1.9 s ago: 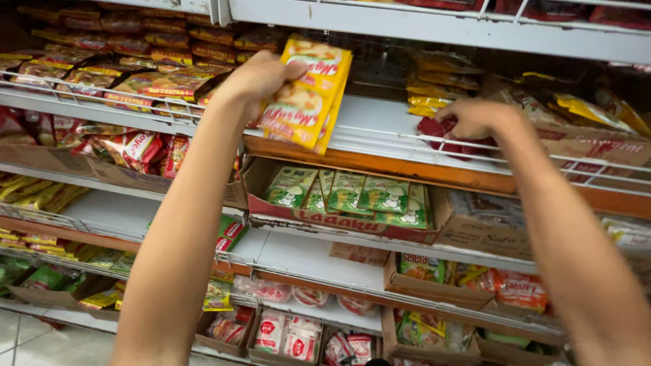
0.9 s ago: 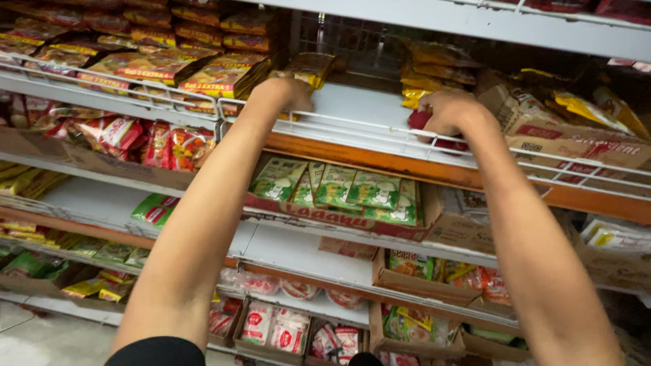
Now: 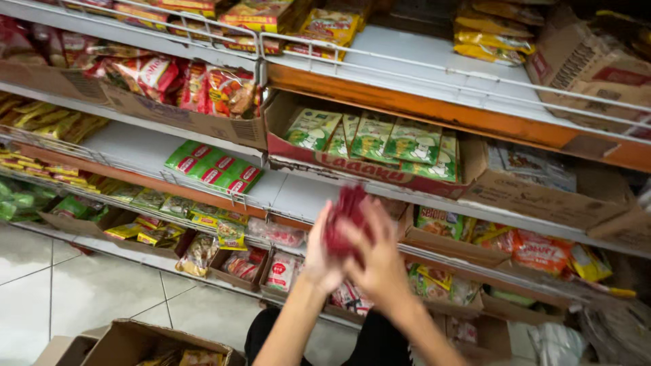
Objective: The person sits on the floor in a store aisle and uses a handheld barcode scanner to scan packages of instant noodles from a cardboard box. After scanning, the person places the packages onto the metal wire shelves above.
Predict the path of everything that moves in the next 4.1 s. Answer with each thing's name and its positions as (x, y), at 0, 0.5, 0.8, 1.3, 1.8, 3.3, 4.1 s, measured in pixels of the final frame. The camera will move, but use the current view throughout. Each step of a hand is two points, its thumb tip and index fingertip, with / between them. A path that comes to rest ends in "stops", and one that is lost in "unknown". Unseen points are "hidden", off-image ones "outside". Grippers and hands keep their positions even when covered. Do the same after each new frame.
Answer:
red checked cloth: (347, 221) (368, 140) stops
left hand: (328, 204)/(361, 196) (328, 178)/(327, 160) (323, 209)/(323, 183) (204, 337)/(227, 295) outside outside outside
right hand: (346, 260)/(341, 224) (362, 156)/(365, 131) (334, 240)/(328, 207) outside/(233, 330) outside/(219, 347) outside outside

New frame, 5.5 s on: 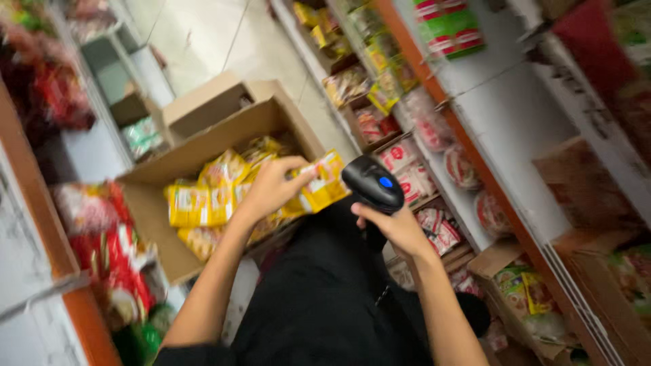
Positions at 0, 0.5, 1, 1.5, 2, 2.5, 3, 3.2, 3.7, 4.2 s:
black handheld barcode scanner: (373, 187) (369, 183) (357, 202) (333, 190) (334, 203) (333, 212) (368, 194) (382, 183) (323, 197) (330, 197)
long strip of yellow sachets: (290, 193) (291, 187) (293, 173) (284, 180) (283, 186) (285, 190) (277, 189) (285, 183) (269, 184) (276, 181)
left hand: (315, 172)/(313, 174) (319, 166)/(316, 164) (319, 156)/(321, 155) (312, 159)/(316, 154) (310, 163)/(312, 157) (312, 166)/(313, 159) (300, 190)/(308, 166) (300, 178)/(303, 161) (303, 165)/(301, 151) (303, 149)/(303, 141)
right hand: (354, 213)/(356, 207) (343, 194)/(349, 168) (350, 226)/(361, 195) (335, 221)/(345, 190) (340, 236)/(344, 200) (334, 240)/(339, 198) (340, 213)/(353, 185) (352, 195)/(363, 182) (323, 228)/(331, 200) (306, 216)/(318, 193)

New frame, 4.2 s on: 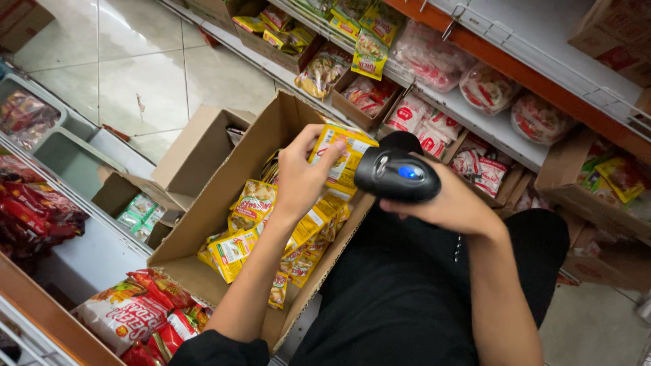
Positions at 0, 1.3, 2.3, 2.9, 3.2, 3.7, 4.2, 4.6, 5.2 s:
black handheld barcode scanner: (398, 176) (411, 178) (428, 141) (405, 174) (392, 189) (395, 170) (413, 142) (398, 164) (412, 161)
long strip of yellow sachets: (333, 188) (348, 185) (343, 189) (340, 185) (341, 184) (339, 185) (338, 181) (335, 165) (343, 159)
left hand: (342, 143)/(337, 135) (361, 160)/(357, 140) (353, 173)/(344, 138) (356, 160)/(350, 143) (353, 159)/(351, 143) (347, 163)/(347, 131) (343, 165)/(346, 154) (336, 149)/(340, 136) (344, 151)/(340, 126)
right hand: (384, 208)/(382, 179) (431, 209)/(421, 175) (404, 171)/(400, 147) (422, 206)/(413, 168) (412, 215)/(402, 182) (380, 200)/(384, 163) (390, 171)/(391, 152) (416, 190)/(411, 162) (424, 193)/(422, 160)

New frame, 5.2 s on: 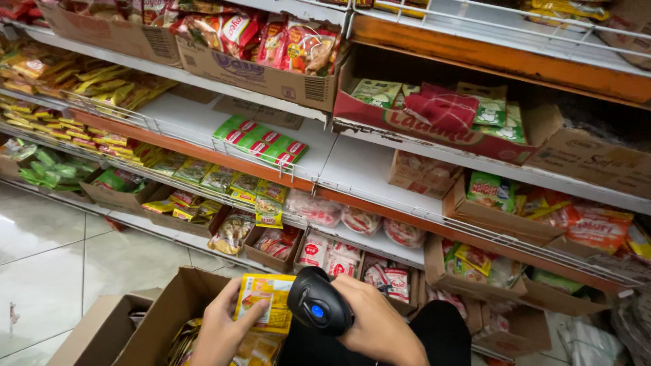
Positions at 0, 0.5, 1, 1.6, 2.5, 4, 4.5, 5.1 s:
black handheld barcode scanner: (319, 302) (307, 326) (317, 319) (331, 294) (325, 330) (343, 284) (309, 336) (315, 333)
long strip of yellow sachets: (264, 310) (266, 325) (267, 332) (270, 338) (274, 340) (267, 333) stops
left hand: (266, 303)/(261, 280) (269, 308)/(265, 290) (277, 308)/(270, 293) (284, 328)/(273, 275) (283, 318)/(277, 299) (278, 306)/(277, 297) (281, 304)/(274, 295) (279, 310)/(271, 290)
right hand: (333, 328)/(327, 300) (325, 347)/(313, 320) (329, 342)/(317, 313) (320, 324)/(315, 304) (344, 357)/(333, 331) (325, 309)/(323, 286) (327, 364)/(319, 333) (328, 360)/(322, 333)

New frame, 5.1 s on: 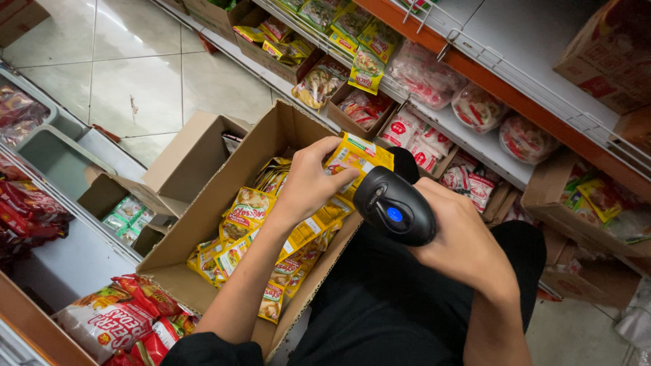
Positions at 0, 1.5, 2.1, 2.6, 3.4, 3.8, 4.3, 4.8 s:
black handheld barcode scanner: (395, 206) (461, 156) (496, 167) (457, 153) (450, 128) (466, 137) (471, 138) (439, 168)
long strip of yellow sachets: (341, 193) (341, 187) (337, 168) (339, 172) (363, 161) (355, 166) (368, 166) (363, 167)
left hand: (356, 171)/(350, 148) (376, 152)/(384, 147) (289, 126)/(288, 86) (294, 152)/(314, 130) (346, 191)/(355, 171) (348, 153)/(353, 138) (370, 165)/(369, 151) (367, 157)/(359, 125)
right hand: (403, 236)/(403, 208) (450, 189)/(407, 158) (492, 215)/(440, 179) (448, 189)/(405, 151) (439, 138)/(405, 121) (442, 160)/(419, 125) (446, 167)/(427, 139) (432, 198)/(442, 165)

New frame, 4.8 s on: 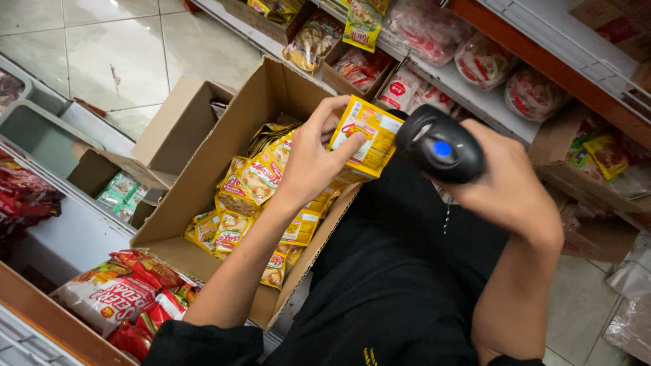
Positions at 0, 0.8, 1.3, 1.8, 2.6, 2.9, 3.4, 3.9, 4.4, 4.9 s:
black handheld barcode scanner: (439, 145) (415, 148) (440, 119) (414, 168) (418, 159) (432, 135) (408, 160) (398, 174) (390, 173) (413, 147)
long strip of yellow sachets: (358, 147) (356, 145) (353, 147) (343, 154) (358, 136) (360, 147) (346, 156) (342, 155) (349, 146) (349, 154)
left hand: (362, 137)/(352, 102) (351, 146)/(343, 91) (352, 146)/(353, 130) (346, 141)/(344, 125) (356, 162)/(359, 106) (356, 152)/(360, 135) (348, 149)/(345, 137) (348, 148)/(342, 137) (343, 136)/(350, 126) (353, 156)/(356, 141)
right hand: (433, 178)/(443, 142) (396, 181)/(400, 165) (411, 151)/(411, 133) (427, 201)/(420, 156) (400, 196)/(399, 172) (405, 168)/(407, 150) (412, 189)/(415, 163) (415, 206)/(410, 168) (384, 205)/(380, 164) (395, 178)/(398, 156)

